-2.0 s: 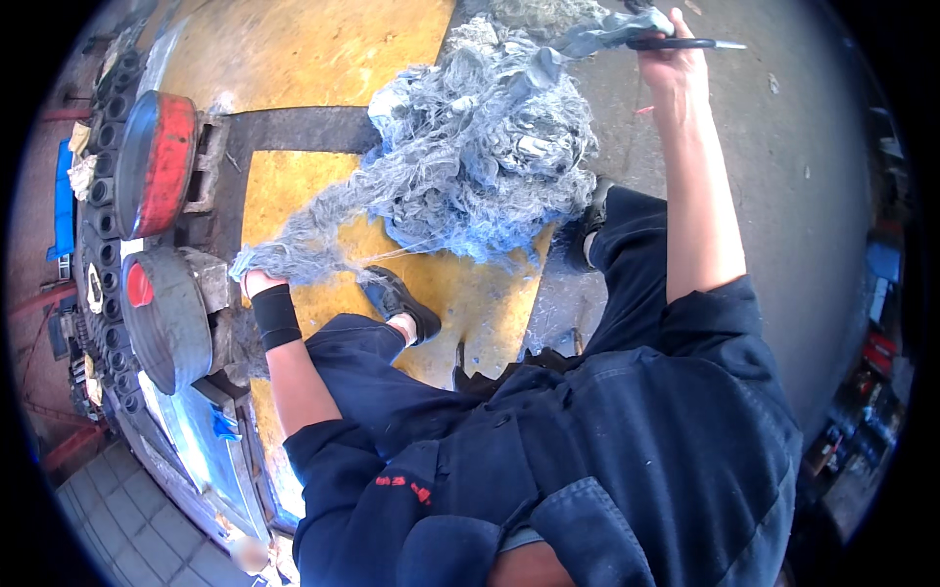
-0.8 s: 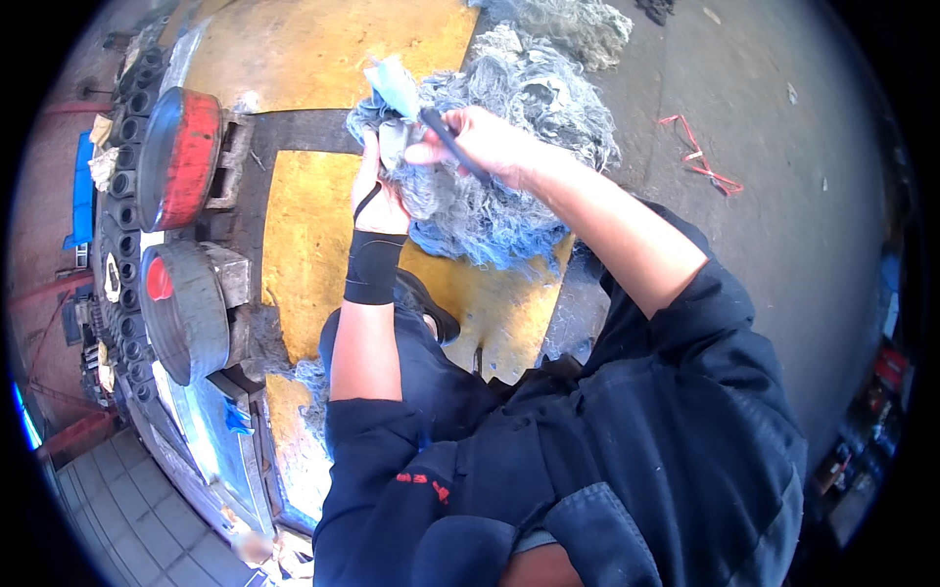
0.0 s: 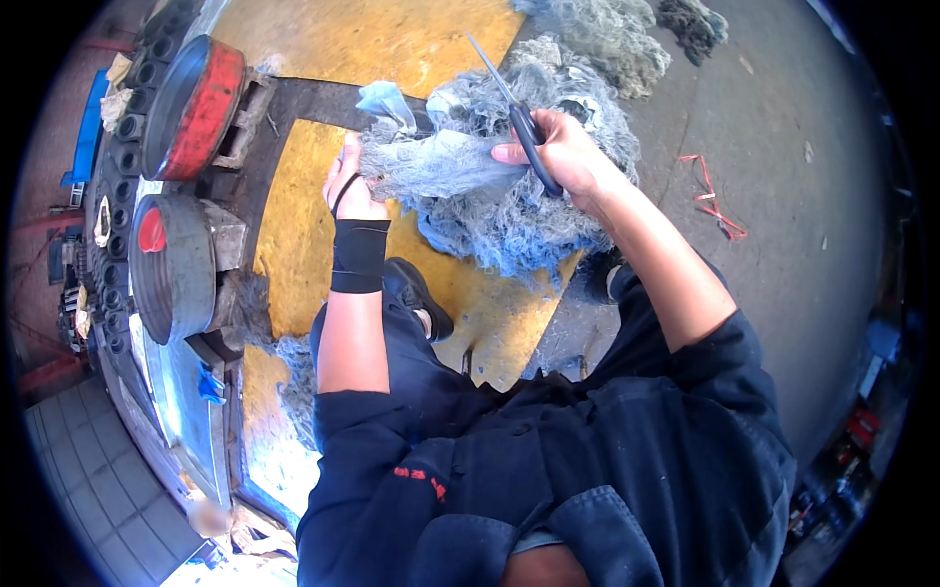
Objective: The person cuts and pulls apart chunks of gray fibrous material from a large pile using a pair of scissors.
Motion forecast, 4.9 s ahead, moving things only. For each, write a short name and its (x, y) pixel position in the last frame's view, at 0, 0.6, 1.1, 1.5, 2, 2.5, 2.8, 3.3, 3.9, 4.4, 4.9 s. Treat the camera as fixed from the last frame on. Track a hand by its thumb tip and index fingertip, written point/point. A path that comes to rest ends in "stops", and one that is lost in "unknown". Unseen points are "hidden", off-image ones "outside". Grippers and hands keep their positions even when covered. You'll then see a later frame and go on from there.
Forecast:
black-handled scissors: (521, 120) (537, 123) (551, 107) (526, 122) (538, 130) (545, 128) (559, 114) (463, 114) (484, 107) (492, 241) (436, 277)
gray fibrous chunk with fabric strip: (426, 158) (419, 159) (455, 179) (440, 179) (420, 175) (418, 173) (432, 169) (439, 179) (270, 169) (246, 210) (270, 229)
left hand: (350, 138)/(362, 133) (319, 154)/(341, 145) (396, 189)/(416, 177) (382, 165)/(399, 157) (323, 159)/(344, 145) (314, 163)/(332, 152) (308, 171)/(323, 161) (474, 221)/(454, 156) (233, 150)/(273, 126) (204, 201)/(246, 170) (229, 223)/(270, 202)
right hand: (492, 154)/(511, 143) (510, 158)/(526, 145) (515, 131)/(533, 131) (502, 153)/(523, 140) (511, 149)/(526, 146) (517, 149)/(531, 146) (528, 137)/(543, 138) (436, 116)/(434, 134) (455, 130)/(481, 134) (463, 228)/(490, 276) (417, 261)/(434, 318)

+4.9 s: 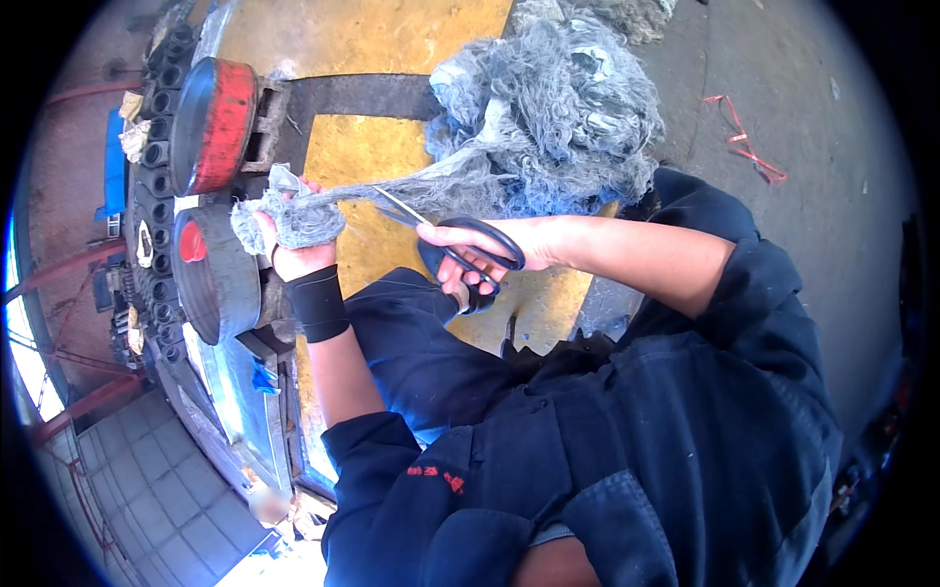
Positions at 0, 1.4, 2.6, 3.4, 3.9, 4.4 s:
black-handled scissors: (448, 238) (457, 228) (537, 105) (562, 58) (553, 40) (561, 26)
gray fibrous chunk with fabric strip: (291, 216) (351, 226) hidden hidden hidden hidden
frayed gray fibrous sheet: hidden hidden hidden (516, 138) (526, 130) (460, 126)
left hand: (252, 216)/(287, 191) (318, 226)/(352, 203) (321, 450)/(327, 449) (476, 155)/(464, 148) (458, 119)/(462, 128) (240, 43)/(249, 48)
right hand: (424, 224)/(454, 280) (433, 210)/(479, 259) (496, 103)/(546, 106) (543, 64)/(594, 79) (536, 69)/(589, 80) (546, 52)/(585, 54)

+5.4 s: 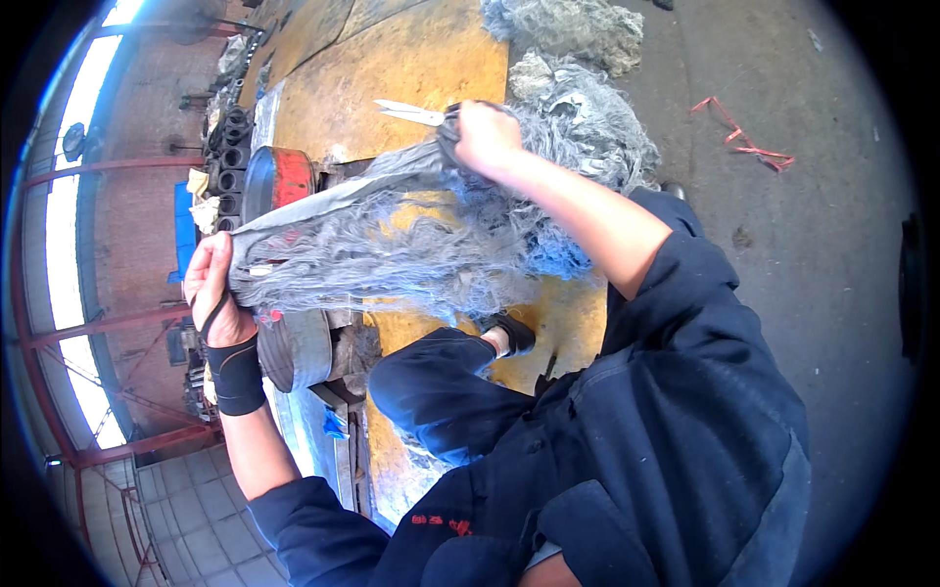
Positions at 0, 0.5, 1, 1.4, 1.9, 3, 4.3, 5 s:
black-handled scissors: (444, 122) (586, 107) (421, 175) (467, 132) (353, 36) (462, 163) (586, 15) (526, 56)
frayed gray fibrous sheet: (385, 235) (398, 237) (360, 265) (381, 246) (369, 228) (470, 229) (545, 159) (505, 167)
left hand: (222, 236)/(231, 237) (203, 266)/(215, 258) (204, 269)/(216, 262) (230, 266)/(237, 257) (273, 249)/(277, 240) (442, 202)/(450, 189) (507, 272)/(499, 268) (321, 190)/(331, 192)
right hand: (456, 137)/(468, 125) (588, 104)/(594, 100) (433, 194)/(441, 175) (463, 134)/(466, 129) (281, 26)/(304, 19) (459, 200)/(469, 155) (558, 4)/(576, 3) (516, 37)/(528, 23)

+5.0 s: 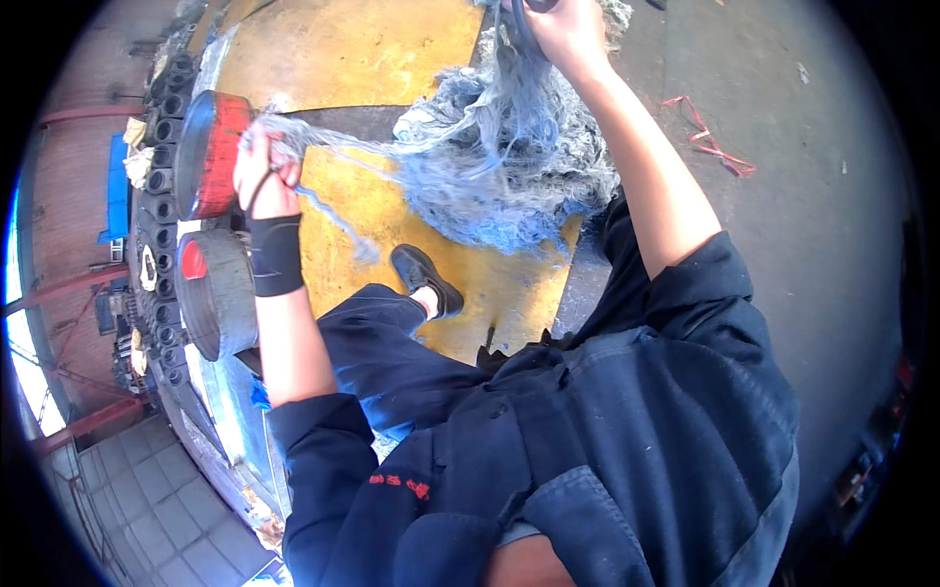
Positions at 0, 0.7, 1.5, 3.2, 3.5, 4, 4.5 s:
black-handled scissors: (523, 15) (453, 54) (419, 38) (439, 208) (433, 205) (425, 195) (424, 191)
frayed gray fibrous sheet: (477, 125) (479, 145) (365, 154) (412, 186) stops
left hand: (264, 135)/(275, 138) (464, 115)/(449, 85) (269, 127)/(271, 111) (379, 172)/(385, 166) (382, 173)/(384, 167) (381, 168)/(387, 154) (383, 175)/(401, 169)
right hand: outside (464, 70)/(475, 50) (416, 61)/(422, 35) (414, 202)/(453, 235) (410, 194)/(440, 231) (401, 191)/(445, 223) (400, 191)/(450, 222)

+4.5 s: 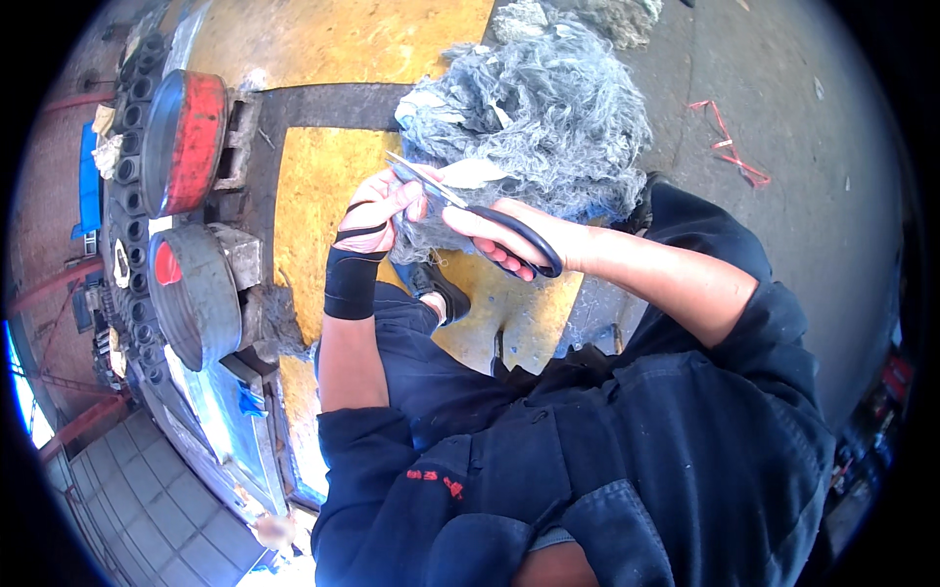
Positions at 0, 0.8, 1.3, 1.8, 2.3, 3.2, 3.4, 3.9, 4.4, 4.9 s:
black-handled scissors: (477, 214) (450, 165) (628, 46) (728, 67) (701, 47) (561, 86) (508, 88) (546, 37) (439, 157) (465, 131)
frayed gray fibrous sheet: (448, 191) (463, 207) (512, 158) (530, 97) (607, 99) (542, 148) (530, 169) (458, 177) (432, 283) (368, 264)
thin gray fiber strip: hidden hidden (356, 206) (232, 284) (224, 423) hidden hidden hidden hidden hidden
left hand: (415, 185)/(434, 174) (434, 185)/(447, 179) (280, 196)/(290, 190) (116, 339)/(117, 333) (155, 517)/(147, 516) (314, 306)/(287, 278) (508, 169)/(467, 109) (308, 293)/(306, 272) (374, 416)/(363, 395) (164, 404)/(189, 403)
right hand: (452, 217)/(503, 251) (459, 208)/(469, 180) (624, 23)/(625, 34) (716, 52)/(719, 58) (679, 35)/(680, 37) (535, 91)/(533, 68) (521, 127)/(516, 102) (535, 55)/(555, 45) (434, 194)/(462, 164) (481, 148)/(484, 137)

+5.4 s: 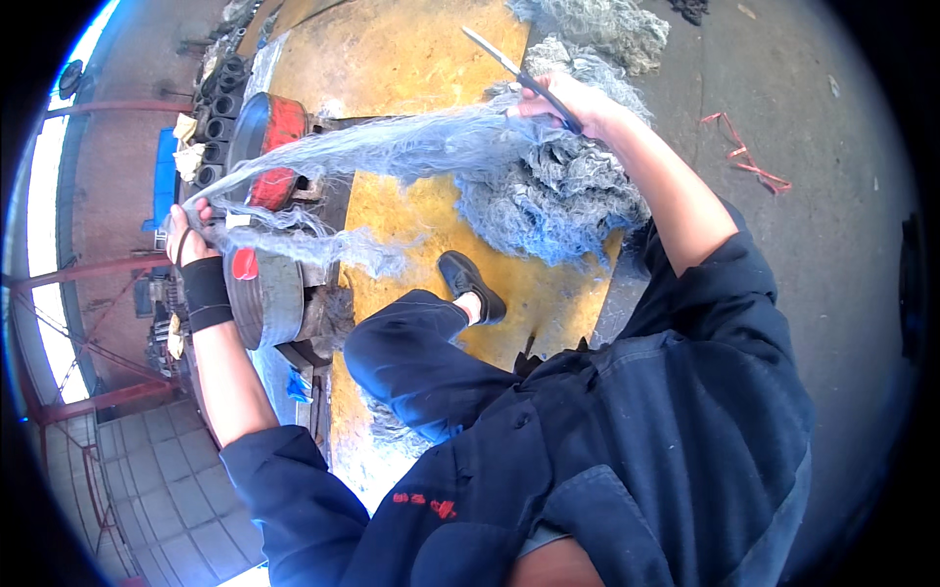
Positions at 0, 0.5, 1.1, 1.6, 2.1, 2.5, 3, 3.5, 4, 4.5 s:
black-handled scissors: (529, 84) (578, 123) (514, 113) (401, 201) (435, 155) (526, 28) (466, 113) (438, 141) (429, 125) (462, 142)
frayed gray fibrous sheet: (389, 151) (401, 166) (350, 222) (385, 295) (362, 257) (404, 136) (477, 174) (469, 188) (447, 197) (454, 206)
left hand: (175, 205)/(192, 203) (169, 255)/(185, 239) (163, 278)/(179, 286) (171, 346)/(208, 373) (178, 313)/(205, 321) (243, 210)/(259, 204) (405, 174)/(381, 157) (438, 166)/(442, 163) (404, 177)/(412, 171) (416, 178)/(423, 174)
right hand: (511, 116)/(526, 116) (561, 172)/(581, 158) (507, 134)/(519, 126) (415, 219)/(397, 214) (441, 172)/(438, 165) (486, 50)/(499, 36) (472, 139)/(484, 123) (438, 165)/(451, 156) (431, 158)/(435, 143) (445, 158)/(475, 157)

